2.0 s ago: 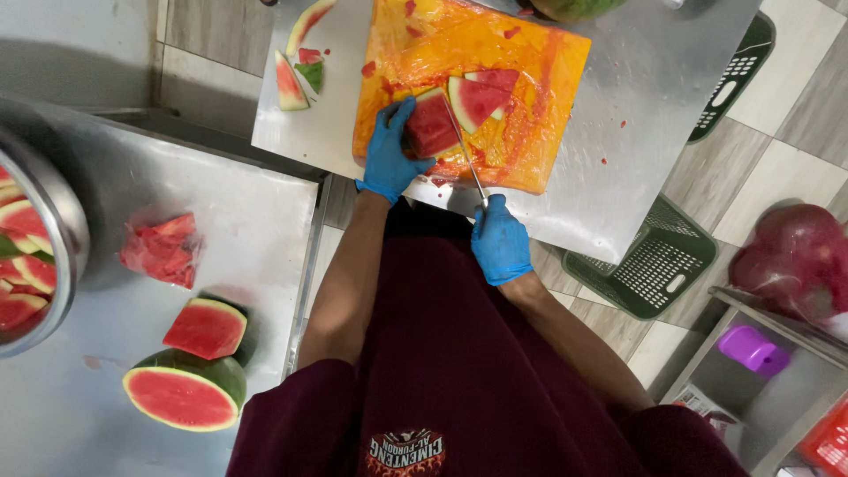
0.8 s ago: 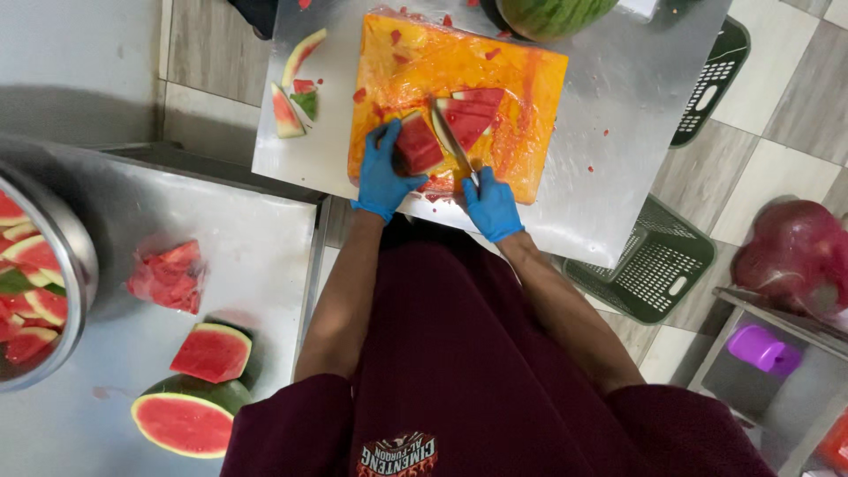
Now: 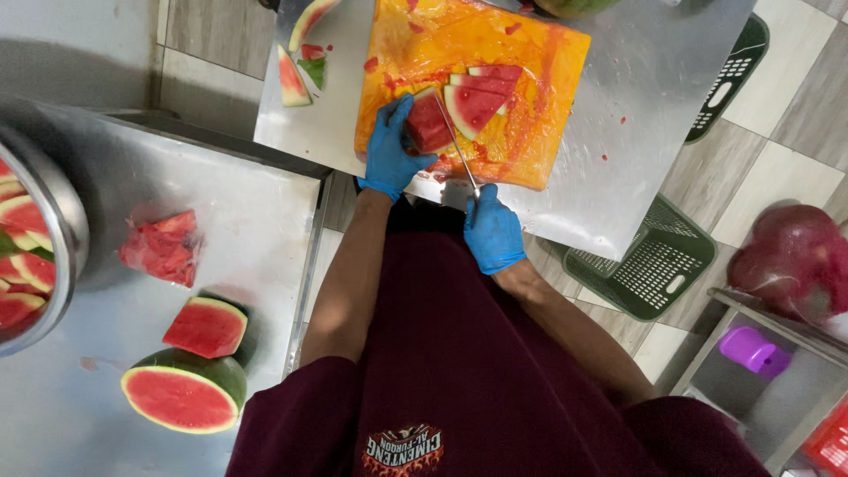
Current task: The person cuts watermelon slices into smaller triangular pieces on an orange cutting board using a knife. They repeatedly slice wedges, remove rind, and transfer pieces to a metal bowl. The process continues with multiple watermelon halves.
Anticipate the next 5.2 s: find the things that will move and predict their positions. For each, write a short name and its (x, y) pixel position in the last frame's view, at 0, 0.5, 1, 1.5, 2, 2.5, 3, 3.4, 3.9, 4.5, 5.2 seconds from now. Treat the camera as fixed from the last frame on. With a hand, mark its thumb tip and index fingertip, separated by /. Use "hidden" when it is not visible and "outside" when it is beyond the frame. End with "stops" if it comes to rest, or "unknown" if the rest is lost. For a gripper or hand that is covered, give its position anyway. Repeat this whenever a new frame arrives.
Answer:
red-handled knife: (461, 156) (447, 129) (462, 153) (463, 153) (461, 152) (456, 152) (444, 143) (464, 137) (446, 157) (448, 161) (437, 150)
right hand: (470, 202)/(483, 200) (443, 157)/(460, 147) (473, 202)/(485, 200) (472, 197)/(485, 196) (472, 198)/(485, 197) (465, 196)/(478, 191) (447, 175)/(463, 173) (467, 179)/(479, 175) (459, 204)/(471, 200) (458, 206)/(471, 200) (447, 187)/(459, 181)

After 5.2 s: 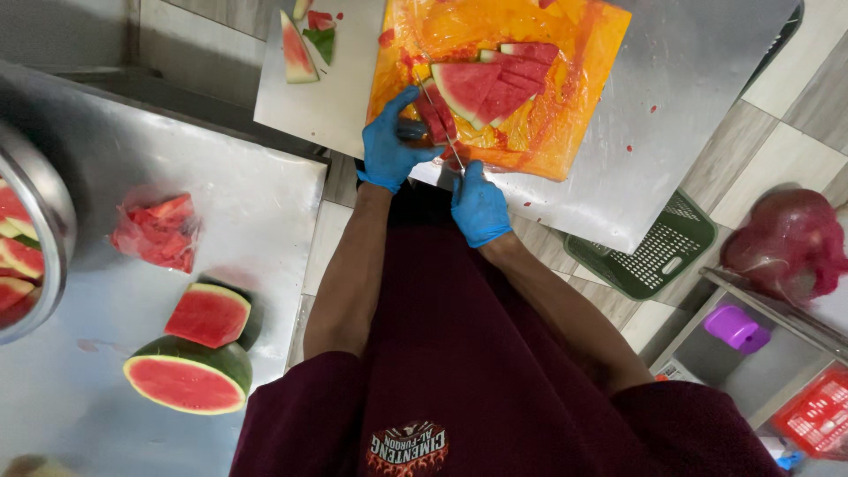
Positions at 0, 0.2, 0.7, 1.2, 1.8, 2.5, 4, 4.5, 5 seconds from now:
red-handled knife: (449, 139) (446, 137) (445, 132) (598, 142) (628, 102) stops
watermelon wedge, whole or in slices: (435, 115) (436, 114) (442, 114) (473, 90) (466, 89) (502, 75) (452, 101) (443, 112) (474, 109)
left hand: (446, 148)/(415, 88) (446, 145)/(417, 86) (449, 149)/(415, 91) (441, 141)/(414, 72) (408, 118)/(389, 88) (490, 30)/outside (429, 162)/(404, 88) (441, 146)/(410, 72) (483, 154)/(461, 40)
right hand: (457, 178)/(470, 172) (452, 170)/(466, 164) (445, 156)/(463, 154) (583, 170)/(611, 165) (530, 82)/(525, 45) (573, 38)/(585, 12) (474, 144)/(498, 68) (492, 89)/(460, 98) (501, 105)/(478, 88)

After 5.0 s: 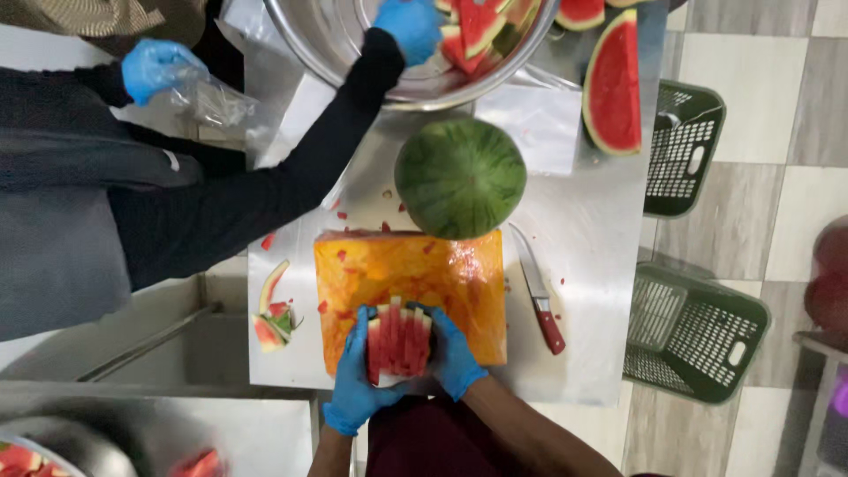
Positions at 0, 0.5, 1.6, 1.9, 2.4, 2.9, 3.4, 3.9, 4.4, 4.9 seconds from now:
red-handled knife: (535, 288) (535, 288) (531, 272) (410, 376) outside outside (499, 342) (428, 346) (436, 342) (435, 341)
watermelon wedge, whole or in slices: (399, 341) outside hidden hidden hidden hidden hidden hidden hidden hidden
watermelon wedge, whole or in slices: outside outside outside outside outside outside (397, 354) (395, 322) stops
left hand: (410, 380)/(365, 309) outside (307, 408)/(314, 396) outside outside outside (425, 355)/(378, 304) (410, 336)/(369, 294) (408, 333)/(377, 292) (409, 334)/(378, 293)
right hand: (423, 326)/(408, 309) outside (540, 284)/(559, 267) (511, 304)/(526, 309) outside (331, 462)/(329, 459) (488, 339)/(491, 335) (451, 383)/(457, 368) (456, 377)/(466, 371) (456, 378)/(467, 371)

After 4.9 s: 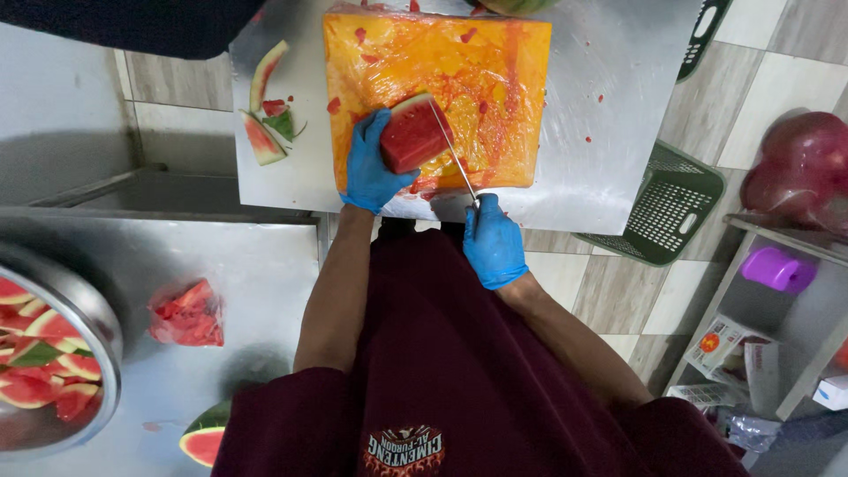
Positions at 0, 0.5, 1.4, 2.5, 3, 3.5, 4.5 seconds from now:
red-handled knife: (457, 160) (451, 159) (451, 159) (460, 137) (442, 165) (420, 139) (436, 167)
watermelon wedge, whole or in slices: (415, 133) (413, 134) (407, 135) (401, 138) (403, 137) (396, 139) (396, 141)
right hand: (470, 209)/(480, 203) (460, 198)/(471, 194) (467, 209)/(479, 202) (466, 172)/(477, 167) (455, 212)/(470, 209) (424, 175)/(443, 168) (453, 215)/(465, 213)

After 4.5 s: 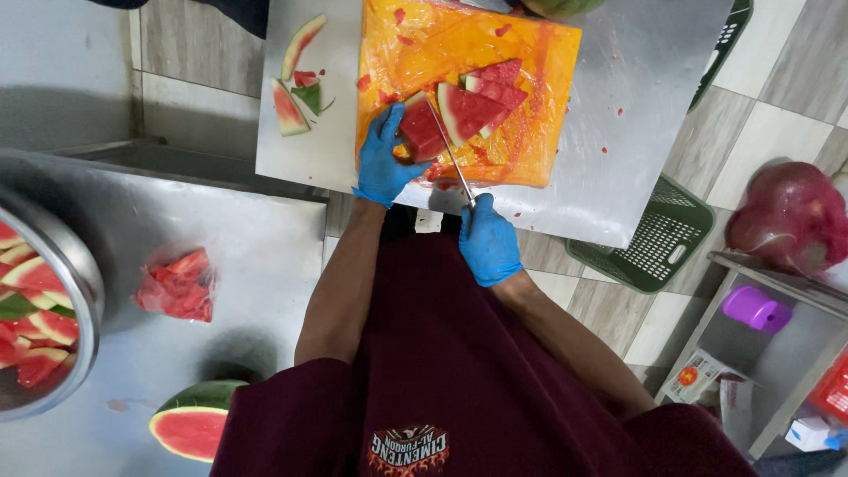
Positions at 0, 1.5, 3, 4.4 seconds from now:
red-handled knife: (454, 160) (458, 153) (422, 153) (446, 166)
watermelon wedge, whole or in slices: (421, 127) (406, 130) (413, 142) (415, 133)
left hand: (433, 160)/(400, 102) (419, 160)/(387, 99) (422, 171)/(388, 117) (428, 163)/(398, 107)
right hand: (466, 210)/(479, 209) (469, 188)/(482, 182) (427, 184)/(445, 180) (456, 219)/(469, 211)

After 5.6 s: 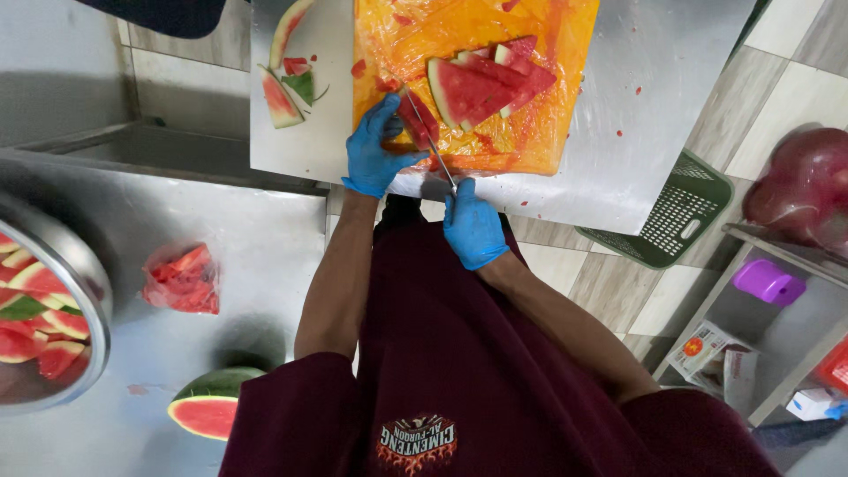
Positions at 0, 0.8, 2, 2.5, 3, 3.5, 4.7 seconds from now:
red-handled knife: (436, 151) (419, 129) (606, 92) stops
watermelon wedge, whole or in slices: (417, 119) (421, 122) (448, 96) (462, 80) (439, 93) (451, 115) hidden
left hand: (428, 151)/(395, 94) (428, 153)/(395, 98) (440, 147)/(380, 87) (448, 123)/(392, 50) (452, 108)/(386, 46) (441, 142)/(420, 58) outside
right hand: (447, 197)/(463, 191) (429, 173)/(444, 169) (561, 133)/(595, 90) (517, 87)/(515, 61) (489, 70)/(463, 52) (494, 89)/(463, 78) (628, 7)/outside

